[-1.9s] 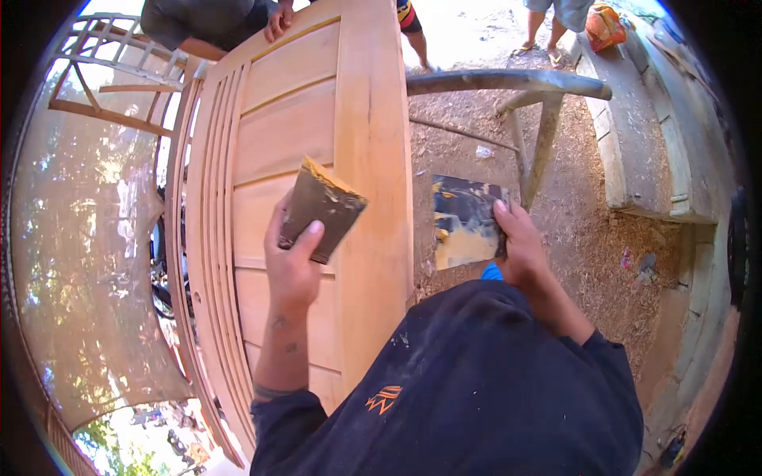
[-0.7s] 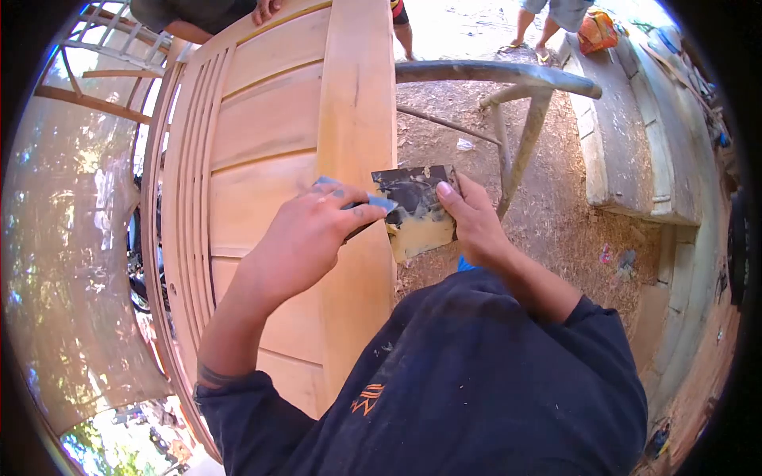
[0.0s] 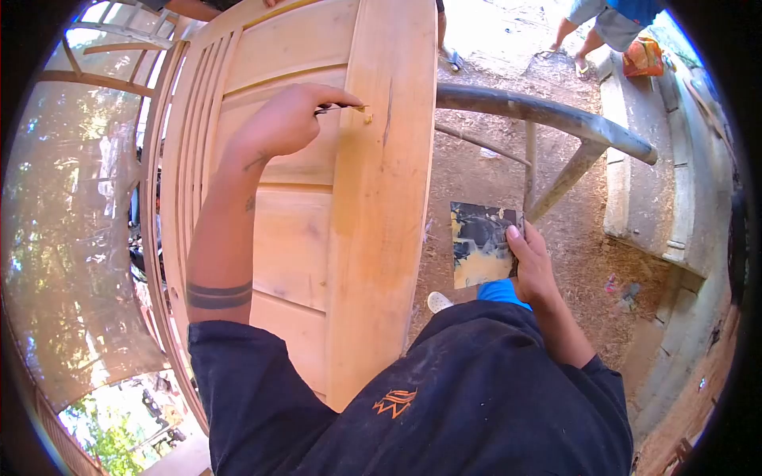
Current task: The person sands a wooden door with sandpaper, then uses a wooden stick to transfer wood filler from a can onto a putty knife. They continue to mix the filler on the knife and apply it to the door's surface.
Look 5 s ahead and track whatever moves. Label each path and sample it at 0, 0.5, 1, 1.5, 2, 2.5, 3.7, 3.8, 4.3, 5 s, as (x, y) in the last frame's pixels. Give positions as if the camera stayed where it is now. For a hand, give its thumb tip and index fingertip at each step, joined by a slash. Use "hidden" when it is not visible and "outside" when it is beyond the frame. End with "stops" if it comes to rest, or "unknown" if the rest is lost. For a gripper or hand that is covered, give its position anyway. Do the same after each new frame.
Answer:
metal scraper blade, mostly clean: (342, 107) (363, 113) (327, 236) (323, 188) (344, 290) (331, 254) (342, 349) (338, 376) (371, 167) (369, 299)
putty knife smeared with filler: (483, 244) (472, 264) (483, 294) (505, 292) (497, 306) (485, 346) (506, 322) (506, 324) (498, 332) (497, 335)
left hand: (307, 115)/(355, 103) (331, 122)/(371, 109) (305, 251)/(335, 233) (294, 202)/(335, 178) (325, 297)/(344, 288) (317, 262)/(343, 246) (324, 354)/(351, 348) (319, 373)/(347, 366) (343, 178)/(375, 163) (381, 325)/(404, 299)
right hand: (511, 225)/(495, 221) (500, 243)/(484, 241) (509, 278)/(495, 270) (532, 280)/(518, 270) (523, 295)/(509, 286) (512, 338)/(498, 329) (532, 315)/(519, 308) (531, 316)/(518, 310) (525, 323)/(512, 311) (526, 325)/(512, 315)

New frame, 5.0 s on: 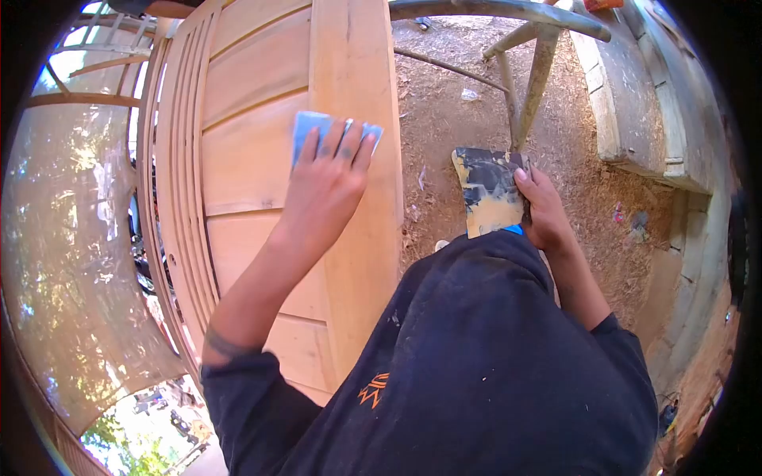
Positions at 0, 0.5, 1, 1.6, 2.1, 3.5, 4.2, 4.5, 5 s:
metal scraper blade, mostly clean: (331, 138) (380, 155) (362, 111) (352, 269) (341, 162) (347, 299) (363, 197) (366, 330) (340, 195)
putty knife smeared with filler: (491, 192) (509, 191) (519, 186) (514, 242) (539, 234) (510, 256) (533, 270) (523, 272) (535, 276)
left hand: (350, 170)/(367, 135) (382, 204)/(402, 189) (340, 126)/(374, 108) (358, 290)/(382, 270) (326, 173)/(360, 149) (350, 323)/(377, 301) (339, 201)/(374, 194) (355, 345)/(382, 330) (321, 205)/(352, 190)
right hand: (518, 169)/(500, 167) (533, 174)/(517, 169) (546, 169)/(528, 166) (540, 227)/(524, 219) (565, 224)/(549, 216) (535, 241)/(520, 236) (559, 258)/(542, 248) (548, 262)/(533, 253) (563, 267)/(547, 256)

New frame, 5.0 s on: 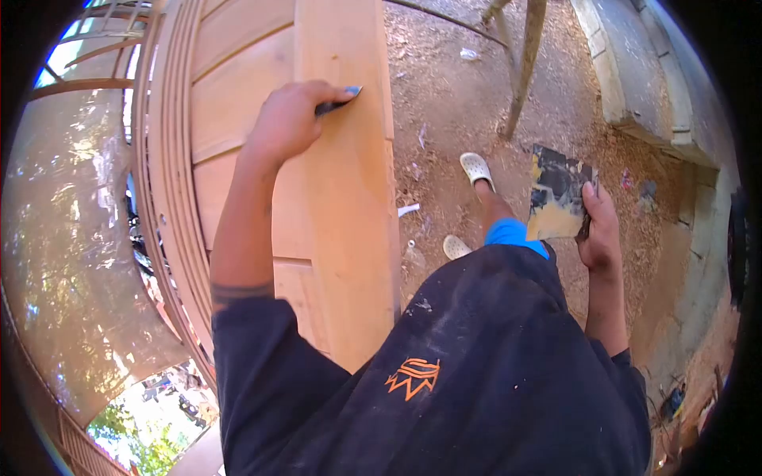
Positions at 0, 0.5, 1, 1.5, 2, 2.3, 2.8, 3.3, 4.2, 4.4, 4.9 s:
metal scraper blade, mostly clean: (337, 100) (338, 249) (328, 86) (333, 195) (316, 192) (252, 116) (254, 107) (323, 92) (270, 165) (239, 248) (312, 294)
putty knife smeared with filler: (558, 195) (538, 194) (548, 199) (535, 224) (568, 215) (567, 181) (545, 117) (482, 87) (316, 113) (289, 201) (327, 189)
left hand: (316, 111)/(349, 95) (326, 277)/(362, 259) (297, 95)/(342, 85) (305, 209)/(348, 192) (308, 206)/(328, 176) (248, 108)/(244, 97) (252, 100)/(251, 92) (320, 89)/(311, 79) (306, 206)/(293, 170) (280, 260)/(248, 251) (344, 295)/(307, 288)
right hand: (588, 183)/(569, 173) (568, 177)/(548, 170) (574, 183)/(555, 173) (561, 205)/(542, 199) (594, 206)/(578, 195) (595, 169)/(577, 157) (567, 96)/(547, 92) (499, 64)/(484, 70) (332, 81)/(310, 94) (280, 161)/(268, 173) (307, 151)/(300, 172)

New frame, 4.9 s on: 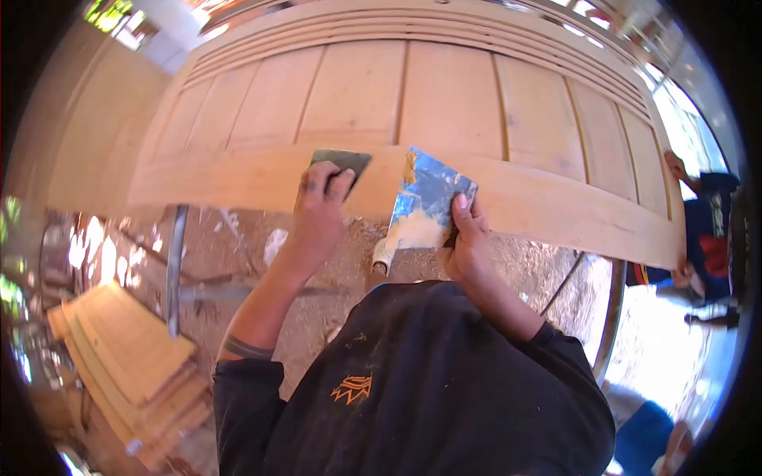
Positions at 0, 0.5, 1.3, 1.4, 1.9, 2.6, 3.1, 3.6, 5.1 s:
metal scraper blade, mostly clean: (341, 170) (408, 210) (230, 417) (211, 440) (226, 458) (184, 473) outside outside (187, 437)
putty knife smeared with filler: (429, 202) (416, 195) (220, 401) (217, 410) (217, 441) (174, 448) (172, 465) outside (197, 448)
left hand: (336, 197)/(348, 169) (409, 255)/(430, 221) (244, 425)/(227, 419) (234, 450)/(214, 448) (247, 464)/(229, 461) (191, 474)/(181, 471) outside outside unknown
right hand: (462, 195)/(447, 181) (430, 187)/(412, 184) (209, 386)/(207, 385) (209, 400)/(209, 398) (205, 432)/(208, 434) (166, 441)/(168, 442) (164, 460)/(167, 460) (169, 475)/(172, 475) (195, 445)/(200, 444)

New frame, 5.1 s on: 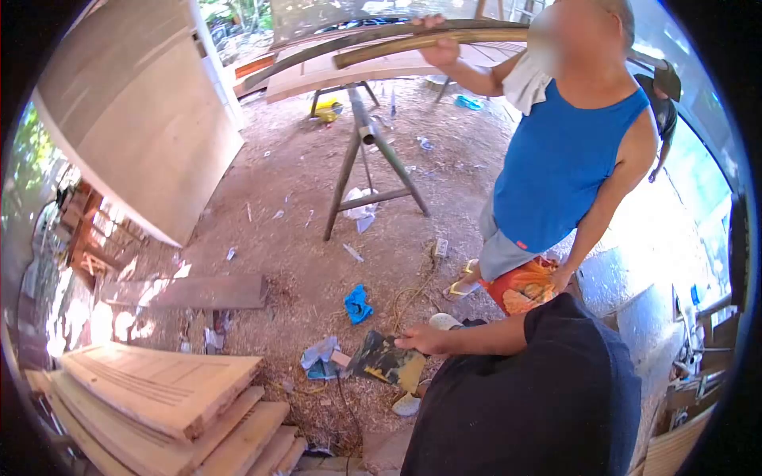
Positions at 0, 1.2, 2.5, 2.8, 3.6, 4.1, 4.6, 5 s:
metal scraper blade, mostly clean: (361, 355) (462, 327) (527, 298) (515, 297) (408, 366) (407, 393) (406, 420) (401, 451)
putty knife smeared with filler: (393, 361) (477, 356) (535, 332) (525, 330) (454, 375) (454, 391) (454, 407) (449, 429)
flat wooden stick: hidden hidden hidden hidden hidden (373, 418) (375, 429) (379, 435)
right hand: (394, 342)/(394, 348) (497, 340)/(481, 346) (552, 317)/(541, 321) (544, 313)/(532, 321) (466, 347)/(450, 353) unknown

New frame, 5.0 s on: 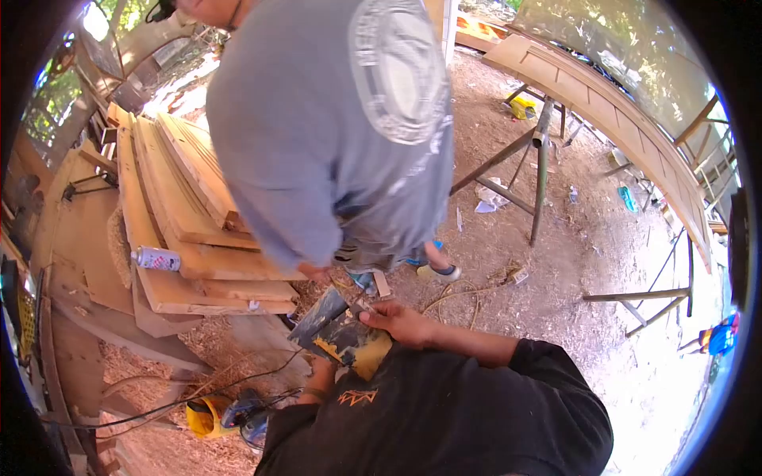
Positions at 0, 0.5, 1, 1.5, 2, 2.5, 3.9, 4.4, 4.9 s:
metal scraper blade, mostly clean: (314, 318) (331, 298) (396, 273) (411, 278) (412, 278) (419, 277) (614, 316) (635, 321) (678, 255)
putty knife smeared with filler: (354, 344) (363, 329) (414, 311) (420, 314) (419, 315) (423, 314) (604, 337) (626, 333) (673, 264)
can of wood filler: hidden hidden hidden hidden hidden hidden (473, 312) (554, 271) (660, 201)
flat wooden stick: (327, 342) (326, 351) (331, 332) (329, 326) (329, 323) (329, 321) (477, 293) (562, 258) (662, 194)
left hand: (345, 368)/(319, 349) (337, 382)/(310, 363) (346, 362)/(320, 340) (343, 353)/(316, 334) (342, 351)/(314, 331) (344, 349)/(315, 329) (481, 322)/(462, 294) (554, 277)/(554, 251) (656, 202)/(659, 183)
right hand: (361, 317)/(357, 325) (377, 302)/(367, 307) (435, 291)/(422, 292) (441, 301)/(428, 302) (441, 304)/(428, 303) (446, 305)/(433, 304) (615, 339)/(609, 335) (633, 340)/(629, 334) (679, 269)/(675, 266)

